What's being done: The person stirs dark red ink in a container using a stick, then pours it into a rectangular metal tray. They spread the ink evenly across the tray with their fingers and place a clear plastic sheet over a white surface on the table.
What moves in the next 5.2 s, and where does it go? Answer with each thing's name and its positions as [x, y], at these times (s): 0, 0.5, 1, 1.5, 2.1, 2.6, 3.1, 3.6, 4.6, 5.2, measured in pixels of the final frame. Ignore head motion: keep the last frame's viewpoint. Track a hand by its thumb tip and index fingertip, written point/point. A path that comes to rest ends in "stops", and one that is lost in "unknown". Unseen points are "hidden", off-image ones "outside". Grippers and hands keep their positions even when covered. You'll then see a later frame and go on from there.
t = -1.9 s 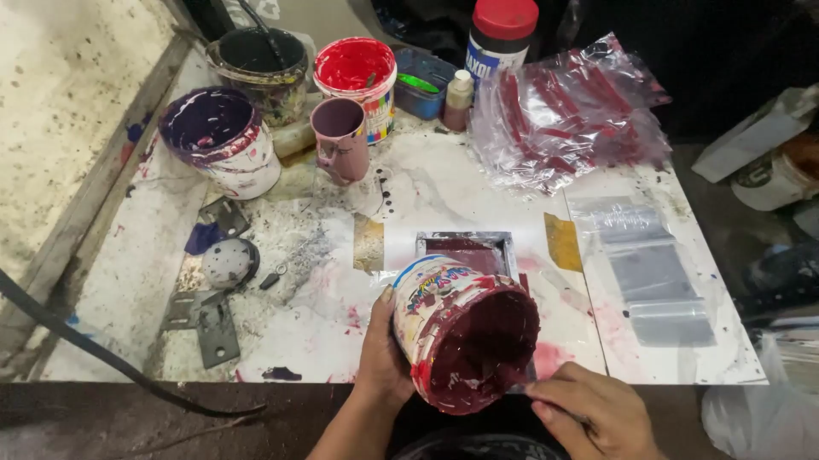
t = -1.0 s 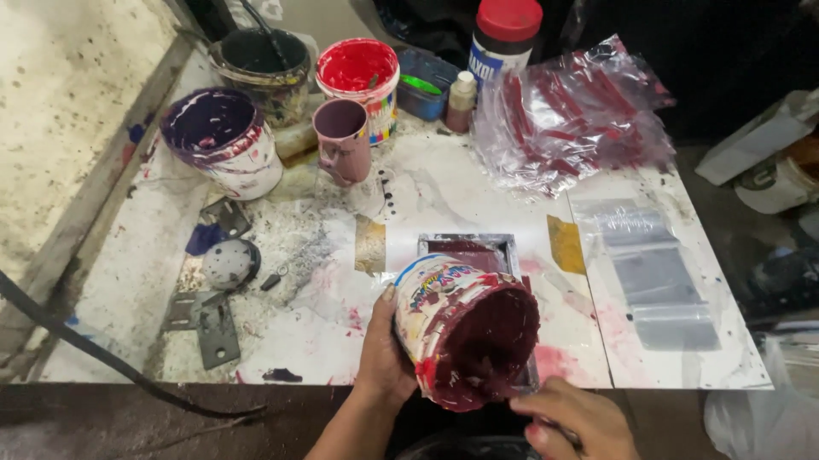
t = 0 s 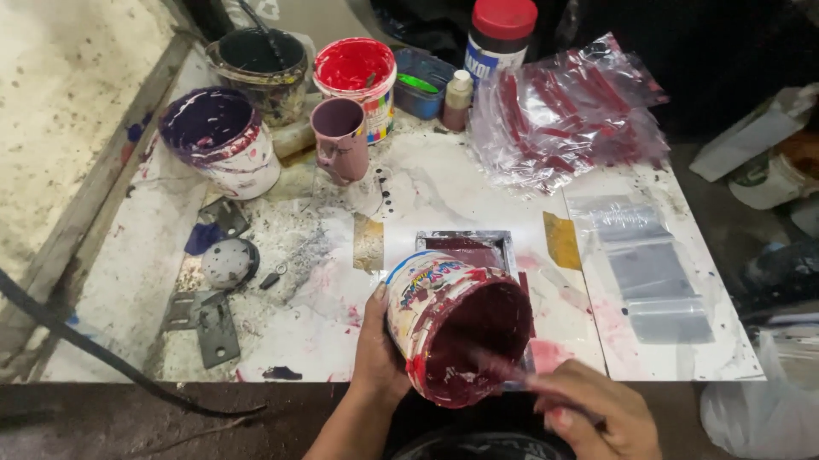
white tub of dark red ink: [457, 328] [462, 331] [464, 331] [460, 332] [459, 335] [456, 331] [460, 331] [455, 314] [449, 307] [463, 300]
ink-coated stirring stick: [522, 378] [512, 392] [530, 379] [531, 358] [527, 356] [522, 376] [516, 387] [516, 367] [497, 370] [509, 364]
left hand: [385, 285]/[421, 278] [390, 286]/[424, 279] [392, 287]/[425, 279] [388, 287]/[420, 280] [387, 290]/[421, 283] [386, 288]/[420, 280] [389, 287]/[423, 282] [387, 270]/[420, 266] [392, 266]/[426, 259] [398, 263]/[433, 260]
right hand: [552, 414]/[529, 377] [541, 426]/[520, 400] [542, 404]/[527, 379] [544, 395]/[534, 365] [540, 394]/[531, 366] [562, 407]/[534, 380] [541, 415]/[520, 398] [528, 397]/[518, 368] [517, 414]/[499, 382] [532, 406]/[516, 381]

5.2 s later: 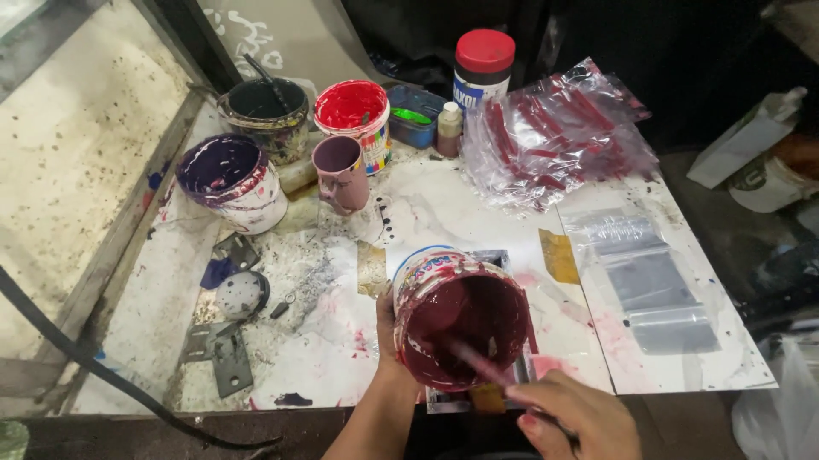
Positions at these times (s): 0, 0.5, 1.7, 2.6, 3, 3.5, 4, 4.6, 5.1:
white tub of dark red ink: [459, 318] [461, 325] [466, 328] [463, 328] [454, 328] [429, 312] [420, 304] [398, 290] [381, 301]
ink-coated stirring stick: [499, 377] [500, 384] [504, 391] [509, 375] [554, 366] [521, 337] [512, 327] [575, 284] [519, 303]
left hand: [395, 286]/[429, 281] [396, 293]/[431, 292] [398, 293]/[432, 289] [396, 292]/[434, 288] [394, 297]/[426, 290] [360, 292]/[393, 279] [352, 288]/[384, 273] [339, 291]/[368, 271] [322, 307]/[351, 284]
right hand: [521, 416]/[507, 393] [512, 412]/[500, 391] [513, 400]/[503, 388] [532, 393]/[513, 381] [642, 444]/[605, 408] [571, 369]/[556, 350] [575, 347]/[555, 334] [663, 311]/[640, 298] [559, 307]/[546, 305]

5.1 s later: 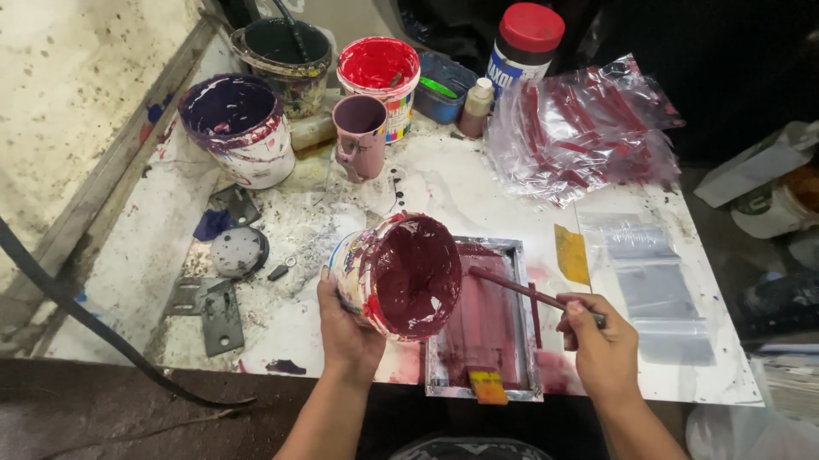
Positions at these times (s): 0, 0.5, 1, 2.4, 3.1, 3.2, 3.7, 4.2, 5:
white tub of dark red ink: [397, 276] [399, 278] [402, 275] [472, 151] stops
ink-coated stirring stick: [537, 295] [539, 299] [583, 298] [507, 154] stops
small yellow-orange squeegee: [486, 383] [486, 383] [486, 383] [486, 383] [482, 379] [481, 379] [486, 370] [484, 362] [482, 264]
left hand: [331, 274]/[362, 254] [331, 278]/[360, 260] [336, 273]/[367, 255] [424, 161]/[432, 167] [437, 345]/[428, 319] [453, 365]/[437, 333] [468, 394]/[440, 336] stops
right hand: [573, 304]/[560, 300] [572, 313]/[558, 306] [636, 328]/[620, 314] [498, 185]/[498, 169] [478, 402]/[483, 364] [480, 397]/[480, 371] [489, 380]/[494, 385] [483, 346]/[484, 356] [488, 256]/[490, 256]

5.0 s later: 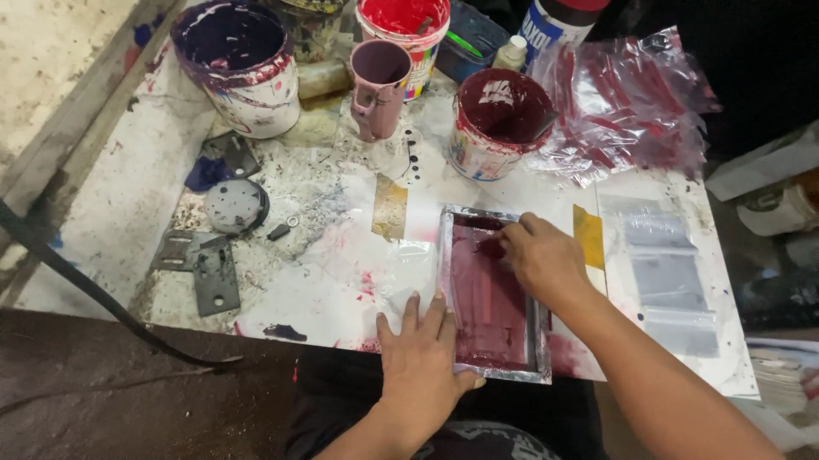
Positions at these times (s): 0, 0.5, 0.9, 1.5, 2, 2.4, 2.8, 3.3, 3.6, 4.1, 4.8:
small yellow-orange squeegee: [494, 244] [507, 235] [492, 246] [492, 245] [494, 239] [492, 244] [488, 336] [494, 240] [487, 290] [507, 279] [489, 348]
right hand: [507, 236]/[508, 237] [522, 230]/[528, 238] [503, 238]/[508, 242] [502, 238]/[506, 239] [505, 232]/[512, 234] [503, 252]/[510, 253] [504, 345]/[494, 328] [504, 241]/[509, 241] [506, 312]/[491, 290] [511, 276]/[513, 265] [506, 364]/[494, 347]

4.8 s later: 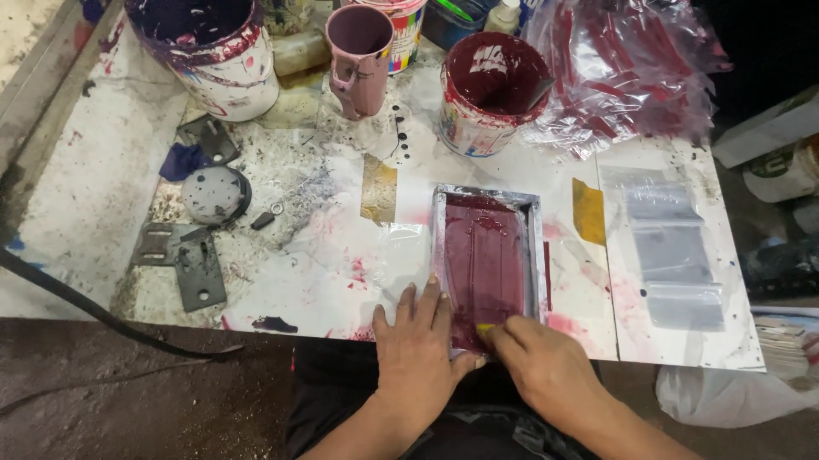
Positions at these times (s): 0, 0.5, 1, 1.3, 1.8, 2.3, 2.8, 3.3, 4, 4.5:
rectangular metal screen frame (tray): [489, 272] [489, 272] [489, 272] [489, 272] [489, 272] [489, 272] [487, 276] [490, 273] [475, 257] [399, 264]
small yellow-orange squeegee: [486, 331] [484, 215] [484, 326] [499, 264] [485, 252] [489, 339] [489, 346] [489, 346] [469, 339] [405, 344]
left hand: [479, 360]/[446, 300] [481, 361]/[445, 300] [476, 360]/[446, 300] [479, 361]/[445, 300] [480, 362]/[444, 300] [466, 350]/[442, 303] [438, 283]/[416, 266] [442, 284]/[426, 287] [420, 270]/[413, 281] [347, 281]/[333, 283]
right hand: [503, 348]/[490, 331] [493, 211]/[494, 210] [502, 343]/[490, 326] [510, 265]/[511, 258] [497, 260]/[484, 242] [494, 361]/[494, 350] [602, 303]/[593, 285] [607, 317]/[600, 300] [598, 310]/[600, 302] [600, 309]/[601, 301]

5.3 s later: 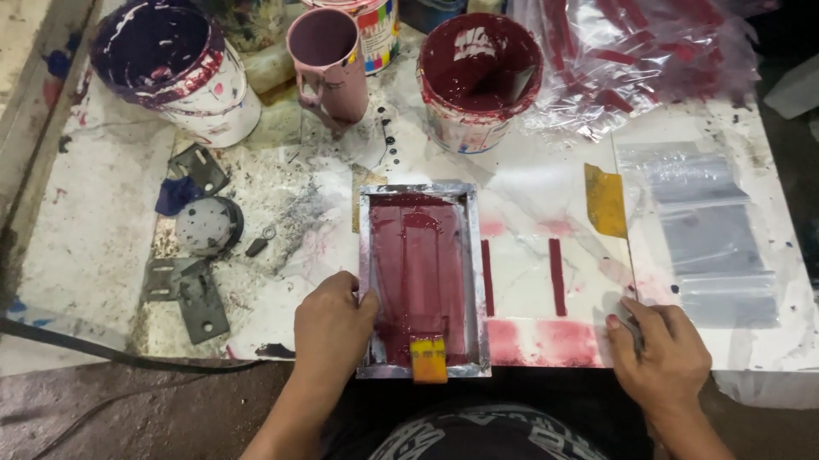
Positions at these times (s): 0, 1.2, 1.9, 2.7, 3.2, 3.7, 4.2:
small yellow-orange squeegee: [427, 358] [427, 358] [427, 358] [427, 358] [418, 360] [411, 281] [386, 218]
left hand: [367, 296]/[356, 299] [369, 301]/[356, 308] [368, 299]/[356, 309] [368, 294]/[356, 299] [384, 357]/[360, 303] [398, 376]/[365, 306] [401, 376]/[366, 305]
right hand: [619, 314]/[627, 301] [615, 313]/[623, 302] [614, 315]/[624, 302] [623, 314]/[630, 299] [420, 394]/[415, 367] [412, 281]/[425, 286] [389, 217]/[394, 218]

